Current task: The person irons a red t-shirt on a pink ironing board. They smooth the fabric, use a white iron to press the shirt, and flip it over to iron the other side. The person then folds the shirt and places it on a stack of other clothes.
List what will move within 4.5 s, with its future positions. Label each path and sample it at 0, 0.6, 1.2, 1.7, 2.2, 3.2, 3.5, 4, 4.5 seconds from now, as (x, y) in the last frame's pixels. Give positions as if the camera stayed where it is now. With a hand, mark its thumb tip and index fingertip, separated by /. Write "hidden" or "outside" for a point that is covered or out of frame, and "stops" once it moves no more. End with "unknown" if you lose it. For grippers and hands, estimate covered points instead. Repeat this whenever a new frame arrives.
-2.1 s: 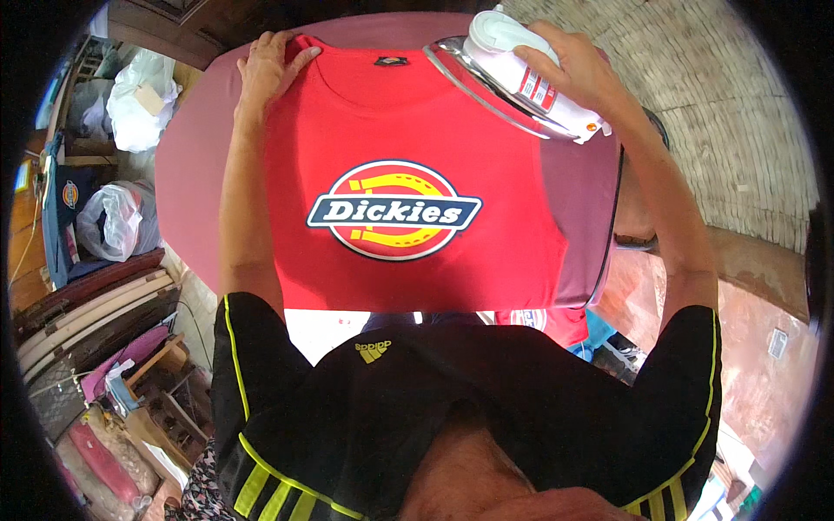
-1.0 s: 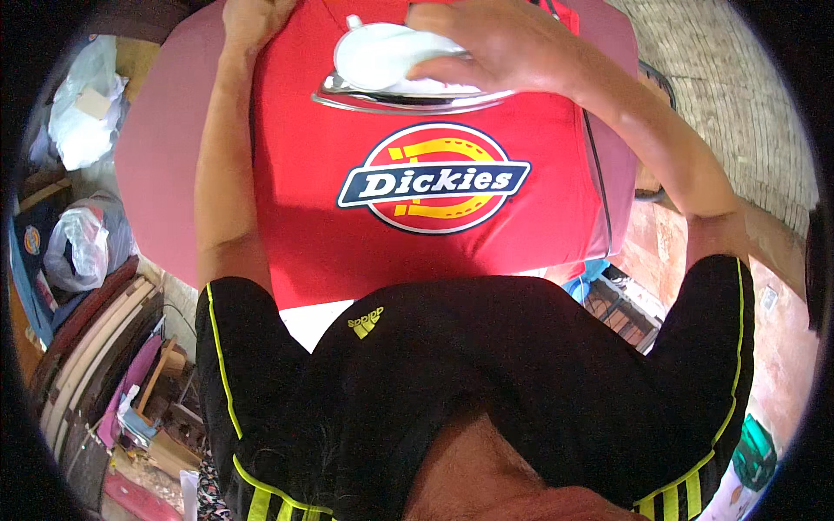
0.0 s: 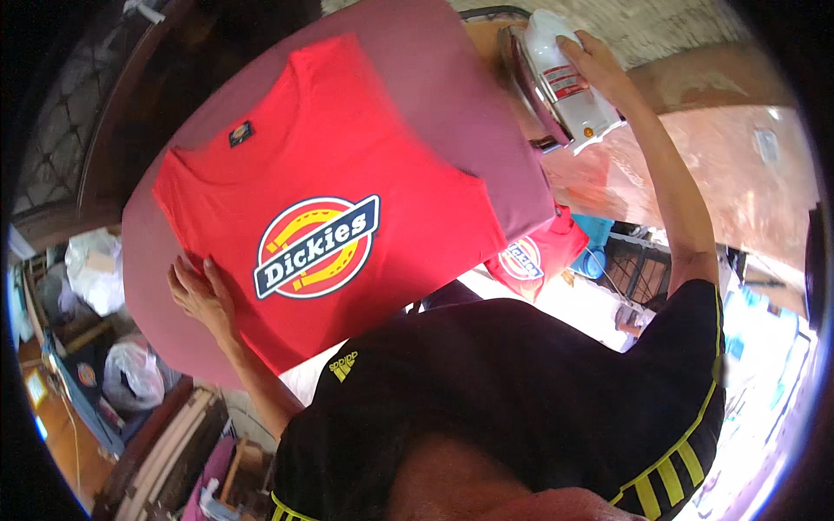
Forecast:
white clothes iron: (560, 81) (545, 82) (556, 98) stops
red Dickies sleeveless shirt: (326, 221) (326, 233) (351, 322) (502, 395) (591, 272) (524, 239) stops
left hand: (206, 259)/(176, 257) (248, 352)/(246, 360) (244, 390)/(233, 383) (412, 347)/(420, 332) (512, 228)/(509, 216) (448, 222)/(436, 219) (463, 237)/(458, 230) (348, 303)/(349, 304) (266, 322)/(266, 320)
right hand: (557, 37)/(565, 51) (537, 100)/(548, 80) (546, 296)/(548, 294) (612, 393)/(619, 382) (614, 346)/(617, 345) (536, 309)/(543, 303) (525, 286)/(526, 280) (394, 356)/(386, 354) (329, 286)/(322, 257)

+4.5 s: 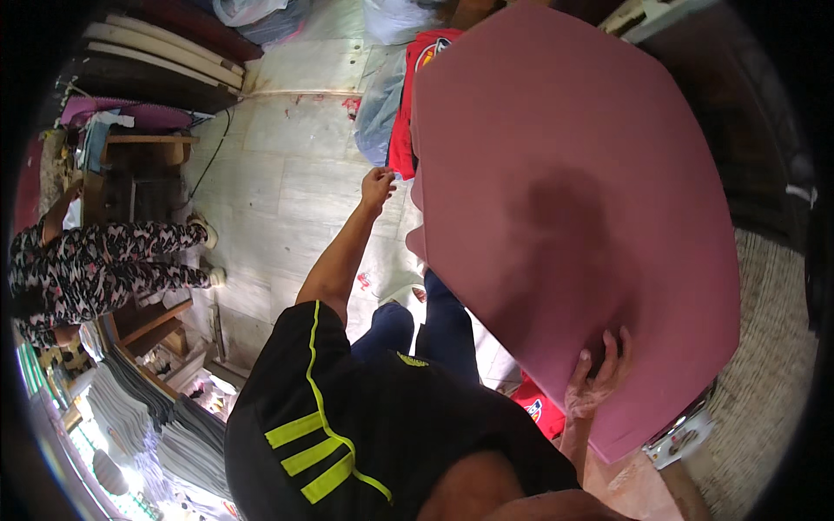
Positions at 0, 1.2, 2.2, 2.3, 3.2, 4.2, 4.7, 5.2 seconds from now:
red Dickies sleeveless shirt: (425, 65) (443, 64) (439, 73) (441, 64) (342, 9) (433, 443) (627, 398) (747, 350)
left hand: (393, 172)/(392, 170) (427, 122)/(424, 111) (404, 104)/(402, 104) (404, 78)/(405, 80) unknown
right hand: (588, 350)/(607, 333) (586, 366)/(621, 343) (588, 362)/(622, 339) (583, 366)/(619, 344) (591, 345)/(616, 330) (459, 461)/(508, 431) unknown

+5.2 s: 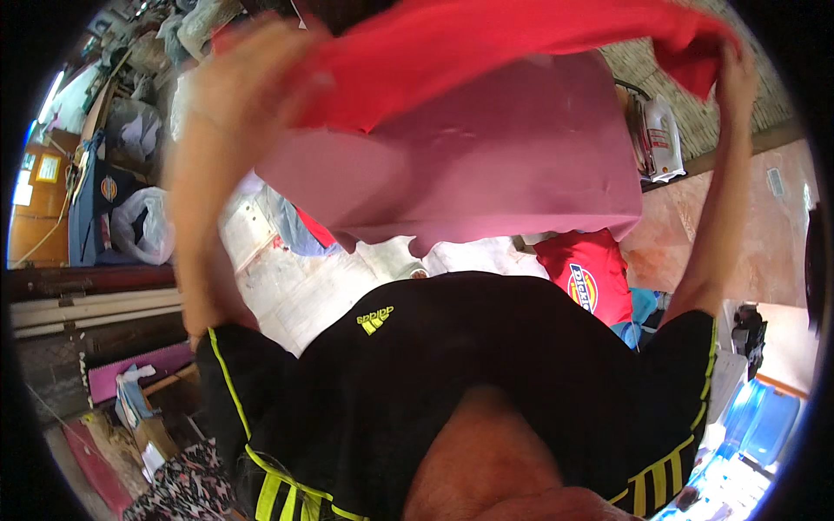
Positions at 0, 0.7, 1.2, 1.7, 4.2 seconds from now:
red Dickies sleeveless shirt: (469, 42) (488, 116) (475, 119) (473, 123) (272, 91)
left hand: (312, 81)/(317, 40) (436, 199)/(418, 168) (430, 170)/(430, 162) (431, 152)/(429, 142) (467, 261)/(374, 39)
right hand: (723, 41)/(722, 31) (502, 136)/(498, 128) (521, 145)/(518, 122) (506, 183)/(507, 167) outside

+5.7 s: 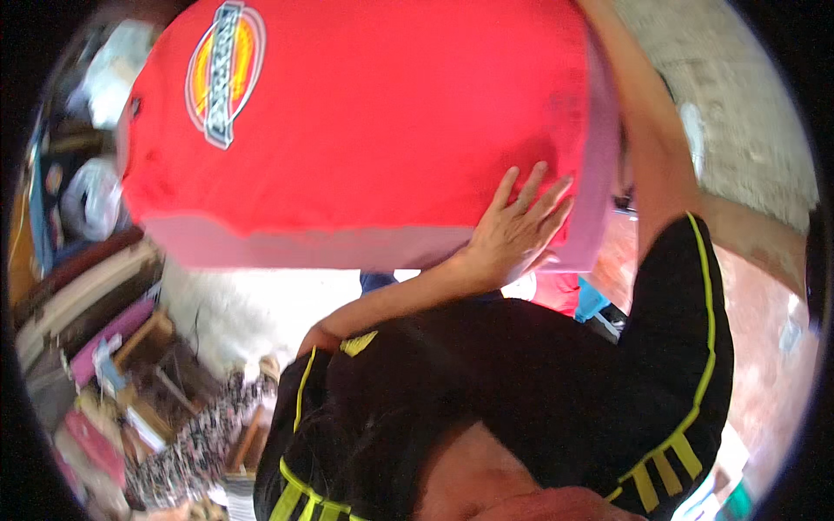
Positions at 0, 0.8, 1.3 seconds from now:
red Dickies sleeveless shirt: (365, 117) (420, 145) (449, 152)
left hand: (548, 252)/(570, 207) (328, 229)/(329, 218) (336, 234)/(331, 220)
right hand: outside (538, 207)/(555, 169) (581, 240)/(583, 234)

